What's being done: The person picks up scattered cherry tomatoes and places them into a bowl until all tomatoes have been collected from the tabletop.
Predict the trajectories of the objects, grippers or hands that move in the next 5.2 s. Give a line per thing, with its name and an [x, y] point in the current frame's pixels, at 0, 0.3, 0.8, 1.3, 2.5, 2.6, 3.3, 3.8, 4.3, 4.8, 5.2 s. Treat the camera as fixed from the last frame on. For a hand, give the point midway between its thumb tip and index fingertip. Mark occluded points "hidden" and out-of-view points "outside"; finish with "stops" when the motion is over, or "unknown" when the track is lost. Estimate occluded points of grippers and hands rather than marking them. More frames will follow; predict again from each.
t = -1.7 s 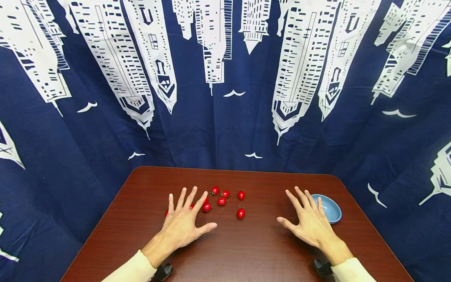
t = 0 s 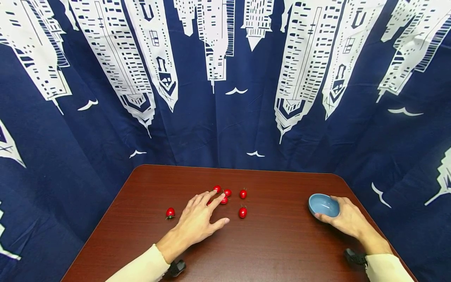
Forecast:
small blue bowl: [325, 207] [324, 207] [320, 209] [315, 211] [293, 216] [292, 217] [279, 224] [272, 226] [263, 230] [253, 233] [251, 235]
left hand: [231, 207] [237, 207] [249, 208] [259, 211] [279, 221] [280, 222] [269, 227] [261, 232] [252, 233] [240, 236] [238, 236]
right hand: [328, 206] [328, 206] [324, 208] [318, 210] [296, 216] [294, 217] [282, 223] [275, 226] [268, 229] [259, 233] [258, 234]

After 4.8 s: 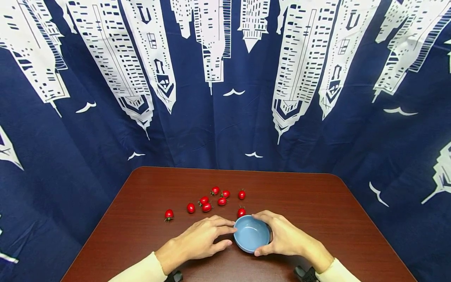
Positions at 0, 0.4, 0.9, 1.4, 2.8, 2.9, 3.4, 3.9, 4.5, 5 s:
red cherry tomato: [242, 212] [242, 212] [242, 212] [242, 212] [241, 213] [241, 213] [237, 209] [240, 213] [249, 223] [249, 229]
left hand: [239, 236] [236, 236] [238, 229] [243, 208] [246, 215] [246, 214] [243, 210] [245, 216] [254, 225] [255, 225]

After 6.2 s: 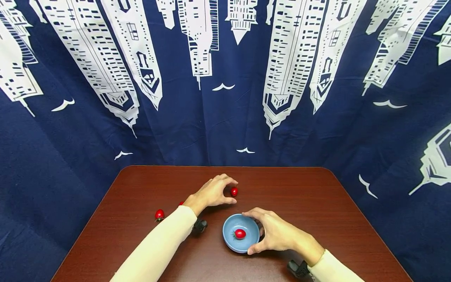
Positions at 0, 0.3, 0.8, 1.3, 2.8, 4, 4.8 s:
red cherry tomato: [234, 191] [234, 191] [234, 192] [234, 194] [234, 202] [237, 218] [242, 229]
left hand: [242, 193] [243, 192] [241, 191] [239, 194] [238, 203] [240, 220] [245, 219]

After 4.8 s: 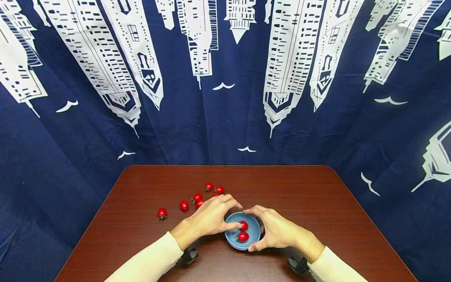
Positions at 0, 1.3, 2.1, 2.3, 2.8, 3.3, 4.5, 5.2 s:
red cherry tomato: [162, 213] [162, 213] [162, 213] [162, 213] [162, 213] [163, 213] [176, 209] [192, 212]
left hand: [246, 217] [217, 207] [182, 207] [176, 209] [168, 213] [170, 215] [185, 211] [199, 214]

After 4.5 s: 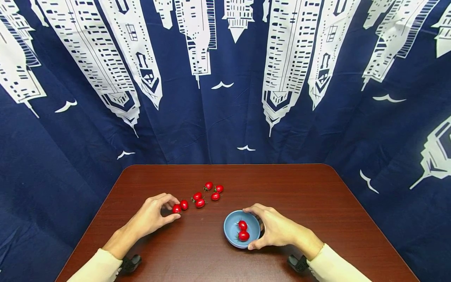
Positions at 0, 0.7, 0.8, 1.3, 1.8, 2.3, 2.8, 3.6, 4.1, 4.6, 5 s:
red cherry tomato: [176, 208] [191, 211] [193, 210] [204, 212] [216, 215] [226, 219] [230, 222] [234, 228] stops
left hand: [184, 210] [199, 213] [201, 212] [212, 214] [224, 218] [234, 222] [238, 225] [240, 225] [221, 216] [195, 205] [191, 204]

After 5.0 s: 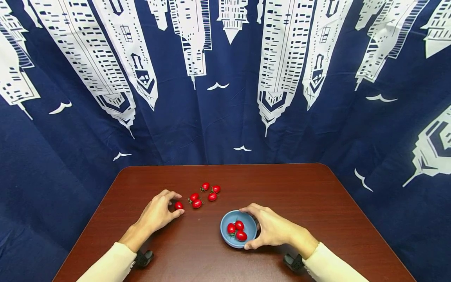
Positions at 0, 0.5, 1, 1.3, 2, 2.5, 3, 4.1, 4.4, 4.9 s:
red cherry tomato: [179, 206] [179, 206] [184, 205] [193, 206] [227, 223] [234, 239] stops
left hand: [187, 205] [186, 207] [191, 206] [200, 207] [234, 225] [243, 232] [230, 215] [207, 209] stops

